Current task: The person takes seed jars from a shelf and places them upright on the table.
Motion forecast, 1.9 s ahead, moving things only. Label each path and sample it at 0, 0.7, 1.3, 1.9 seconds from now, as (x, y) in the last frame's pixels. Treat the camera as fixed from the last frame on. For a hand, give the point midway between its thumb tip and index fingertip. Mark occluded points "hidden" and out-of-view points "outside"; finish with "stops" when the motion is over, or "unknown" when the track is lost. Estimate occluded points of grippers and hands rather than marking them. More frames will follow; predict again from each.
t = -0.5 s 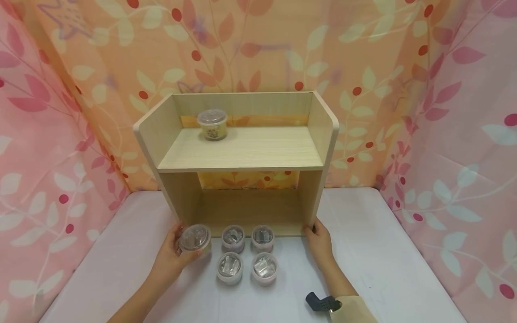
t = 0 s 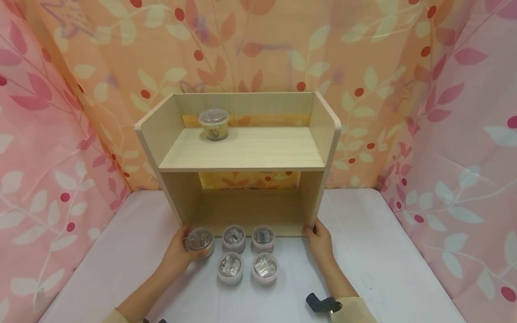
left hand: (196, 239) (190, 229) (190, 159) (199, 85)

